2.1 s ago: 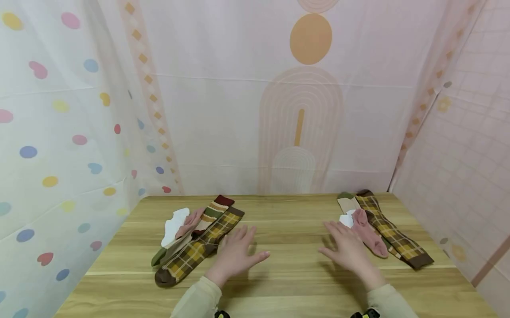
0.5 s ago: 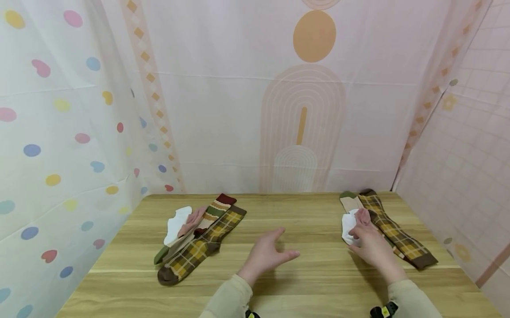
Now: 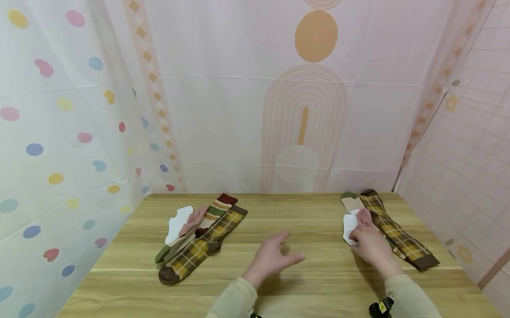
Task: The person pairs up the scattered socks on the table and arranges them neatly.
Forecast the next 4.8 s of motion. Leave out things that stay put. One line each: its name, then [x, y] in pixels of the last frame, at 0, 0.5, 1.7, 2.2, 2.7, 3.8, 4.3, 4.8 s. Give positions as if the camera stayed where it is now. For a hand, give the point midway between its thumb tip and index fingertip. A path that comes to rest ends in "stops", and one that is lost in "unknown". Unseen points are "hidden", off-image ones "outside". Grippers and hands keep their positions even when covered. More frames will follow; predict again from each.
white ankle sock: [350, 227] [350, 227] [340, 223] [323, 229] [305, 236] stops
pink ankle sock: [365, 220] [365, 220] hidden [373, 247] [341, 241] stops
left hand: [285, 242] [288, 243] [293, 235] [287, 231] [280, 228] [280, 225] [279, 227] [280, 231]
right hand: [338, 243] [338, 240] [326, 219] [309, 220] [296, 224] [310, 214] [314, 216] [316, 221]

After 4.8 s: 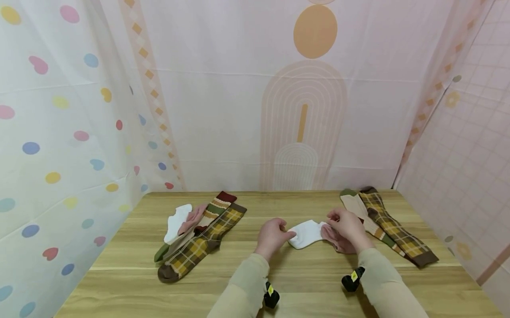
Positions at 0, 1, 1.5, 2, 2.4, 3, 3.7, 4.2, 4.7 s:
white ankle sock: [308, 233] [308, 233] [307, 229] [303, 215] [295, 210] [285, 213] [279, 218] stops
left hand: [279, 229] [278, 235] [278, 230] [270, 213] [262, 205] [251, 208] [244, 213] [242, 215] [238, 213]
right hand: [316, 219] [314, 224] [315, 220] [310, 207] [304, 205] [293, 209] [286, 215] stops

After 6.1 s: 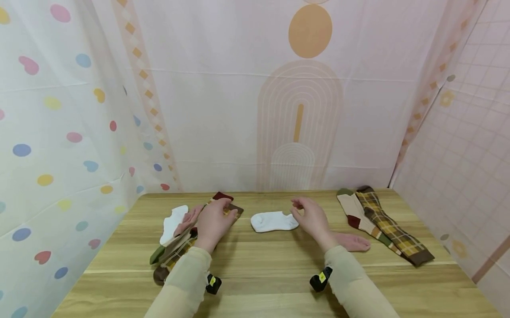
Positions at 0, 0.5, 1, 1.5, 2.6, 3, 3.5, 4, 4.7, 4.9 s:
left hand: [223, 205] [218, 205] [205, 210] [188, 209] [158, 222] [155, 232] [156, 235] [153, 227] [148, 216] [150, 211]
right hand: [279, 205] [272, 206] [262, 213] [251, 216] [232, 221] [229, 222] [226, 224] stops

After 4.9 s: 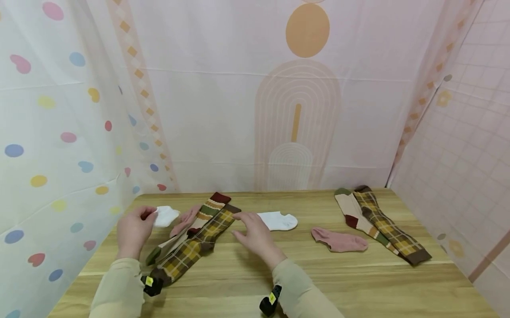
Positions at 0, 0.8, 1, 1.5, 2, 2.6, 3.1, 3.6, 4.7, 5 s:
white ankle sock: [164, 216] [200, 218] [211, 222] [224, 242] [223, 247] [222, 248] [222, 248] [222, 250] [227, 236] [231, 234]
left hand: [146, 212] [184, 211] [194, 215] [206, 232] [198, 240] [192, 239] [190, 247] [191, 248] [195, 232] [197, 231]
right hand: [221, 222] [223, 221] [227, 218] [230, 215] [230, 218] [230, 227] [231, 229] [233, 234] [240, 227] [245, 224]

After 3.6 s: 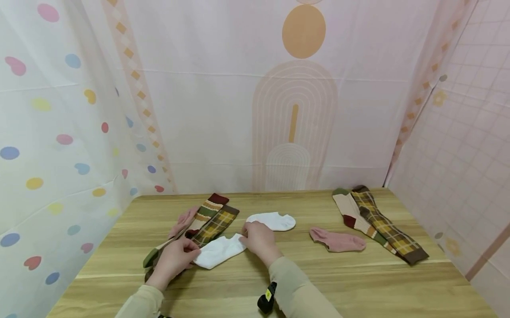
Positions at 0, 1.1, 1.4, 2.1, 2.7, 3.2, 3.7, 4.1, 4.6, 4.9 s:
white ankle sock: [220, 251] [225, 237] [229, 235] [244, 229] [259, 219] [266, 212] [270, 211] [271, 217] [270, 221] [271, 221]
left hand: [189, 250] [192, 233] [195, 232] [212, 229] [226, 217] [234, 208] [240, 205] [242, 209] stops
right hand: [231, 235] [238, 228] [243, 225] [256, 221] [269, 215] [276, 207] [280, 208] [280, 213] stops

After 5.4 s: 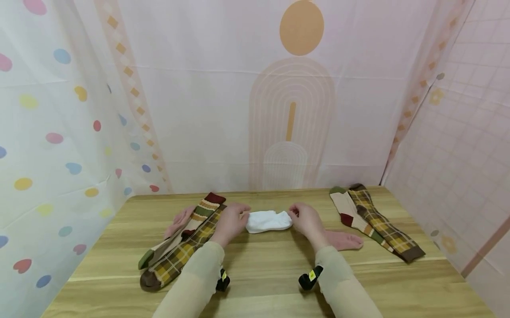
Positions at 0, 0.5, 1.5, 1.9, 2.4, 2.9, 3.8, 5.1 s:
white ankle sock: [269, 221] [269, 221] [267, 221] [264, 214] [264, 208] [264, 205] stops
left hand: [238, 211] [244, 226] [245, 243] [245, 236] [245, 226] [246, 222] [251, 213] [234, 211]
right hand: [277, 211] [266, 220] [264, 233] [263, 222] [262, 214] stops

